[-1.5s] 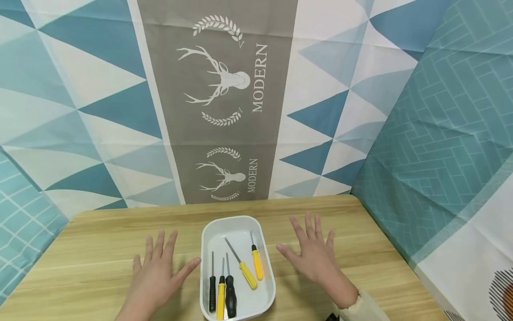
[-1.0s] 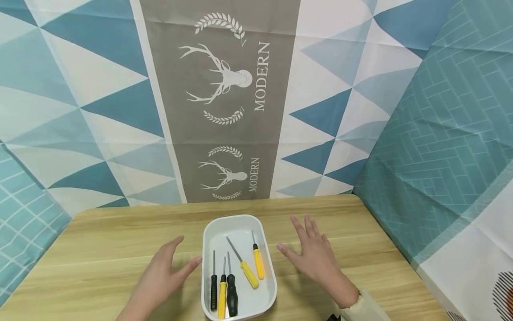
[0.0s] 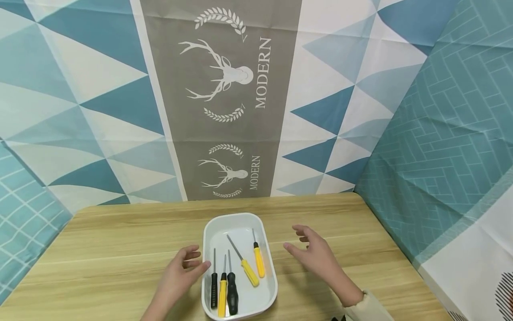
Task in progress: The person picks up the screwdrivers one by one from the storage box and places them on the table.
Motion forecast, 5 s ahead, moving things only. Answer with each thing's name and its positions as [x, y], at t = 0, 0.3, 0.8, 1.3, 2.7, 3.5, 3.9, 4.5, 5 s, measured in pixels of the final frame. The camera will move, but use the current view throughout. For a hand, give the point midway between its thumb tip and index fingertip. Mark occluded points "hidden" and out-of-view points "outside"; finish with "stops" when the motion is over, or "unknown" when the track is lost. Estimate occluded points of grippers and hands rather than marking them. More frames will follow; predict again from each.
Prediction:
right hand: [284, 237] [284, 238] [285, 239] [282, 240] [256, 251] [235, 272] [226, 279] [224, 281] [223, 282]

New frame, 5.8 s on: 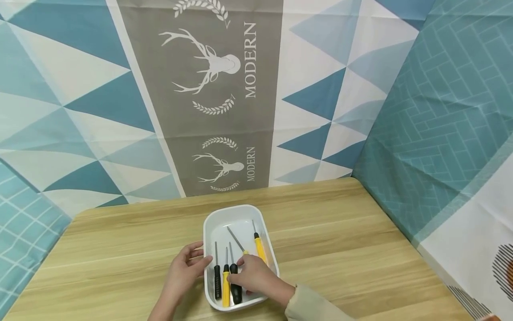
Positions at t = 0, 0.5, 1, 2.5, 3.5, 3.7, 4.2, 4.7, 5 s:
screwdriver with thick black handle: [234, 275] [234, 275] [235, 275] [232, 264] [232, 260] [234, 257] [237, 255] stops
right hand: [227, 277] [227, 279] [229, 280] [227, 276] [227, 270] [229, 268] [232, 265] [233, 262] [234, 261]

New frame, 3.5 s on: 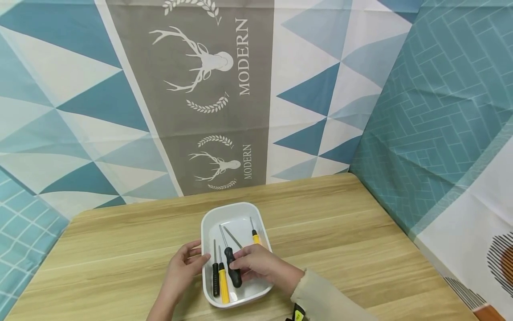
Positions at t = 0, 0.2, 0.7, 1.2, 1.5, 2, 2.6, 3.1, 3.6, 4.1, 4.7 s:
screwdriver with thick black handle: [230, 258] [232, 255] [235, 253] [236, 251] [237, 250] [241, 245] [247, 242] [254, 238] [261, 234] [267, 233] [275, 231]
right hand: [225, 267] [227, 265] [230, 262] [231, 260] [232, 258] [237, 254] [242, 251] [249, 245] [257, 242] [262, 241] [272, 238]

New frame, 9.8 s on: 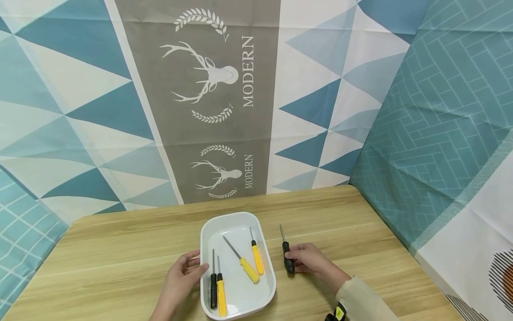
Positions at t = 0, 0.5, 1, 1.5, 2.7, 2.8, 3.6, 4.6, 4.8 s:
right hand: [283, 257] [281, 258] [280, 259] [279, 260] [281, 254] [281, 252] [277, 250] [270, 249] [268, 249]

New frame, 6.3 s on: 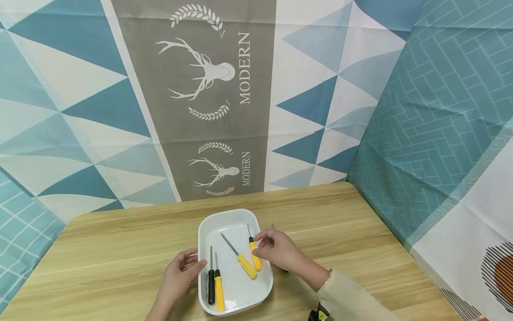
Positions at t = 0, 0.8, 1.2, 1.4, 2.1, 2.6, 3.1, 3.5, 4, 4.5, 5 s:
right hand: [249, 249] [238, 258] [233, 262] [230, 265] [224, 269] [220, 272] [215, 277] [213, 279] stops

